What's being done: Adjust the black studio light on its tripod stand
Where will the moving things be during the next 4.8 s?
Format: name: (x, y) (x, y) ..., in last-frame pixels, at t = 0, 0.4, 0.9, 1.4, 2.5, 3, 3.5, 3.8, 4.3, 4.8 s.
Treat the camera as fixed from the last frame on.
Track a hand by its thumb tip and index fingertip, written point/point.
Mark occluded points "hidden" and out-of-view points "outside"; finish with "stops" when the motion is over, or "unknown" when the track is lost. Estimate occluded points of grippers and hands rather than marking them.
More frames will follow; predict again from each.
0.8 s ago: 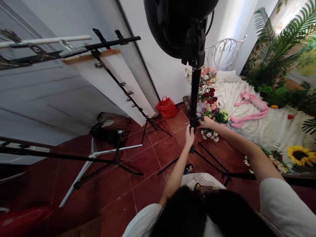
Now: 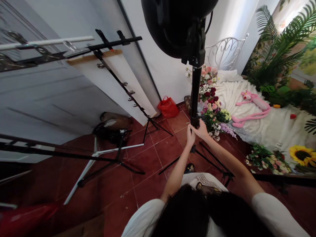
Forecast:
round black studio light on tripod stand: (195, 109) (197, 102) (196, 100) (195, 100) (194, 102) (188, 105) stops
black studio light with red stripe on tripod stand: (291, 180) (291, 180) (291, 180) (291, 180) (291, 180) (291, 180) outside outside outside outside
right hand: (191, 125)/(193, 122) (185, 114)/(190, 116) (196, 116)/(195, 109) (200, 123)/(197, 121) (212, 129)/(210, 134) (245, 166)/(242, 167) (285, 190)/(281, 192) (288, 189)/(279, 197) (278, 185)/(286, 199) outside

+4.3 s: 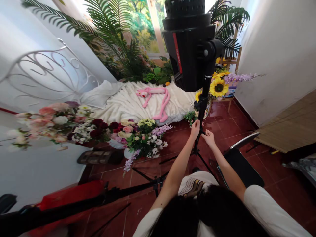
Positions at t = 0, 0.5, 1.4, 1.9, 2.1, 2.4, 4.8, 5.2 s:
round black studio light on tripod stand: (22, 219) (22, 219) (22, 219) (22, 219) (22, 219) (22, 219) (34, 199) (36, 198)
black studio light with red stripe on tripod stand: (205, 93) (205, 92) (201, 110) (201, 111) (201, 110) (202, 113) (198, 123) (198, 123)
right hand: (200, 134)/(208, 135) (192, 103)/(200, 93) (193, 119)/(197, 113) (194, 120)/(198, 112) (193, 120)/(198, 112) (199, 133)/(204, 126) (89, 193)/(101, 188) (102, 188)/(104, 185)

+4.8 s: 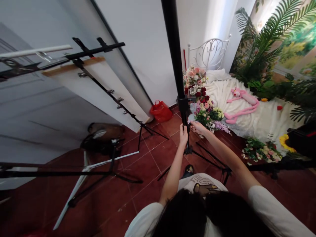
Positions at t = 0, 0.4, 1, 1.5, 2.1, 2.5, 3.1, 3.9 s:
left hand: (184, 125)/(186, 124) (184, 124)/(186, 124) (184, 125)/(187, 124) (184, 125)/(186, 124) (184, 126)/(187, 124) (184, 125)/(186, 124) (189, 127)/(186, 124) (188, 130)/(185, 125)
right hand: (187, 120)/(190, 123) (189, 123)/(190, 123) (188, 119)/(191, 124) (189, 120)/(189, 120) (191, 121)/(191, 115) (179, 110)/(182, 104) (176, 119)/(178, 117) (193, 124)/(190, 123)

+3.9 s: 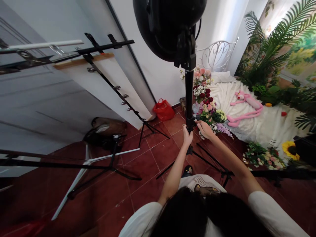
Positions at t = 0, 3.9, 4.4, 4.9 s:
round black studio light on tripod stand: (189, 109) (192, 120) stops
black studio light with red stripe on tripod stand: (294, 174) outside outside outside
left hand: (192, 131)/(189, 126) (289, 161)/(289, 175) (289, 163)/(288, 175) (292, 163)/(288, 174)
right hand: (197, 125)/(194, 124) outside (279, 183)/(274, 191) (278, 181)/(271, 189)

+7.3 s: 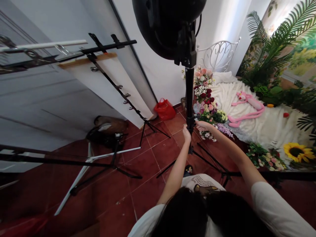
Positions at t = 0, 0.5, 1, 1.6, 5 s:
left hand: (184, 125)/(189, 126) (184, 124)/(189, 127) (183, 118)/(191, 123) (180, 101)/(189, 108) unknown

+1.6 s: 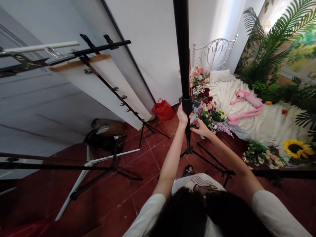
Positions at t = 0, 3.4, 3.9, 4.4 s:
right hand: (190, 128)/(193, 124) (190, 119)/(194, 121) (216, 140)/(214, 143) (244, 165)/(239, 166)

